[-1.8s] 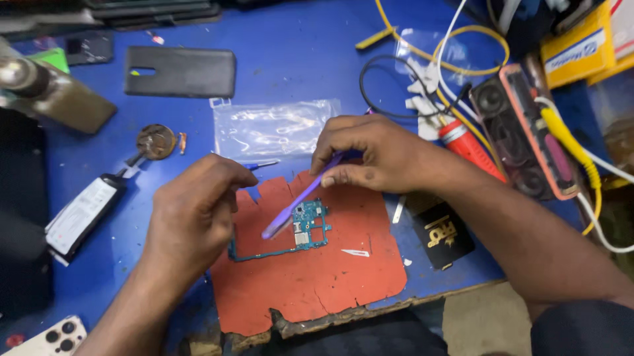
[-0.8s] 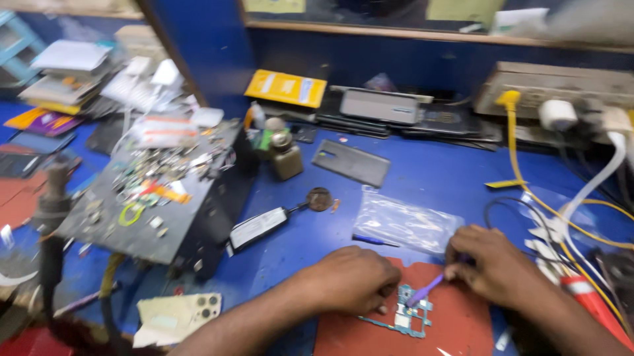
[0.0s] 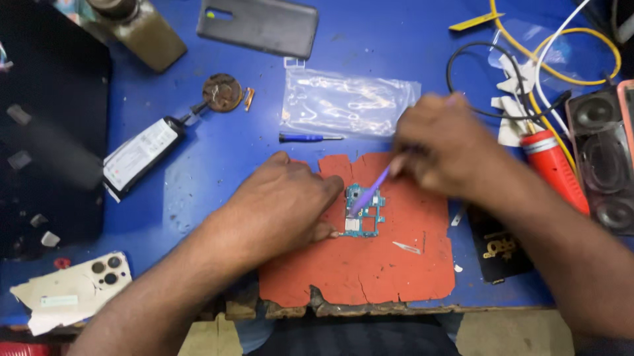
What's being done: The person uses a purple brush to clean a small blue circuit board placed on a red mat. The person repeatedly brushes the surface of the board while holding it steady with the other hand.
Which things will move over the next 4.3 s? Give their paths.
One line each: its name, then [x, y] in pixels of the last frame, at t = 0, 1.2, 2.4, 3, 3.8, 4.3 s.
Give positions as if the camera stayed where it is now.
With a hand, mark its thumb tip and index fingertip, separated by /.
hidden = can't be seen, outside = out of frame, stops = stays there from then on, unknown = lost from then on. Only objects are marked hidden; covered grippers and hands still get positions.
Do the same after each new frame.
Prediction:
purple toothbrush: [389, 168] [395, 161] [397, 163] [402, 162] [378, 191] [386, 171]

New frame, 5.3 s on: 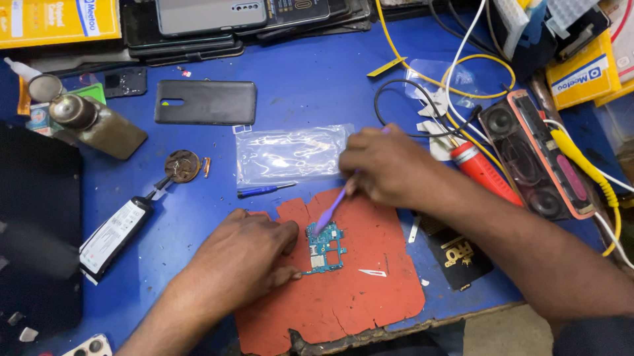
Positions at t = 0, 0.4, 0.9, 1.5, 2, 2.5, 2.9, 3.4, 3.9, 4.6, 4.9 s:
purple toothbrush: [346, 189] [338, 206] [345, 190] [347, 191] [342, 210] [349, 202] [351, 194] [340, 207] [334, 217] stops
left hand: [289, 279]/[284, 249] [290, 280]/[285, 250] [291, 280]/[284, 249] [292, 281]/[285, 249] [286, 266]/[277, 248] [290, 285]/[283, 247] [291, 286]/[285, 245] stops
right hand: [346, 198]/[348, 190] [348, 203]/[346, 195] [346, 195]/[346, 188] [345, 196]/[347, 187] [353, 204]/[351, 196] [351, 202]/[354, 190] [344, 202]/[343, 194] [351, 200]/[348, 189] [346, 209]/[343, 199] stops

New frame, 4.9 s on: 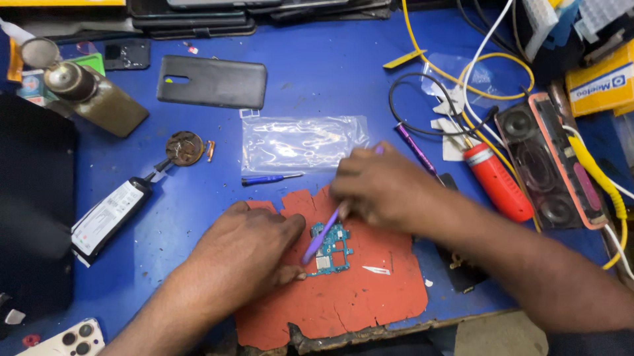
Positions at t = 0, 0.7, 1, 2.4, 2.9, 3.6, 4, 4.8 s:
purple toothbrush: [337, 214] [347, 198] [350, 194] [337, 212] [350, 194] [345, 196] [336, 214] [356, 190]

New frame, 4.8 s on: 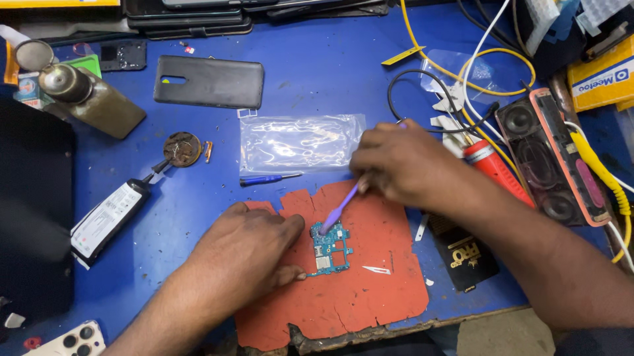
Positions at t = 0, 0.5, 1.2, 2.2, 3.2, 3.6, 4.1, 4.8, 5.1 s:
purple toothbrush: [356, 188] [345, 205] [359, 185] [346, 196] [340, 206] [339, 212] [354, 183] [341, 208] [349, 192]

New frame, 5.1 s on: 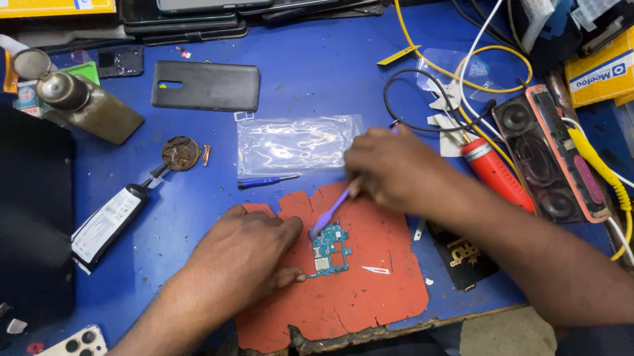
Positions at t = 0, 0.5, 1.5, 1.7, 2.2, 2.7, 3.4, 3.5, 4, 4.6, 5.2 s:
purple toothbrush: [348, 192] [342, 199] [346, 187] [340, 199] [339, 220] [356, 187] [349, 196] [336, 220] [352, 192] [354, 191] [345, 206]
right hand: [350, 195]/[355, 187] [346, 198]/[352, 185] [344, 197]/[347, 187] [347, 196]/[352, 189] [352, 208]/[355, 197] [357, 194]/[358, 190] [352, 202]/[356, 191] stops

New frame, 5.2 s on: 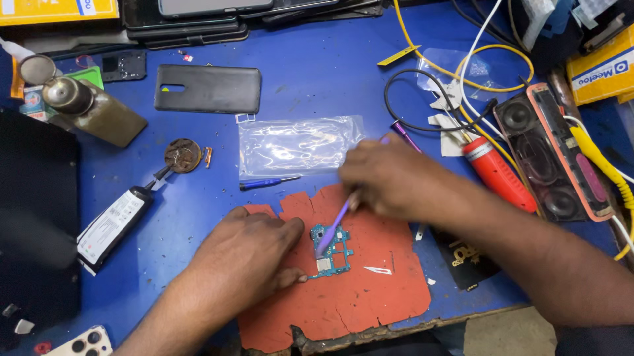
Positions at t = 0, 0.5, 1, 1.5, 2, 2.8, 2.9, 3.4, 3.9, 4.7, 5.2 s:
purple toothbrush: [347, 206] [345, 205] [349, 198] [345, 203] [356, 189] [340, 210] [343, 209] [349, 194] [348, 199] [344, 202] [349, 197]
right hand: [353, 203]/[359, 190] [353, 199]/[359, 188] [354, 199]/[361, 187] [353, 200]/[358, 186] [362, 192]/[366, 184] [353, 200]/[359, 189] stops

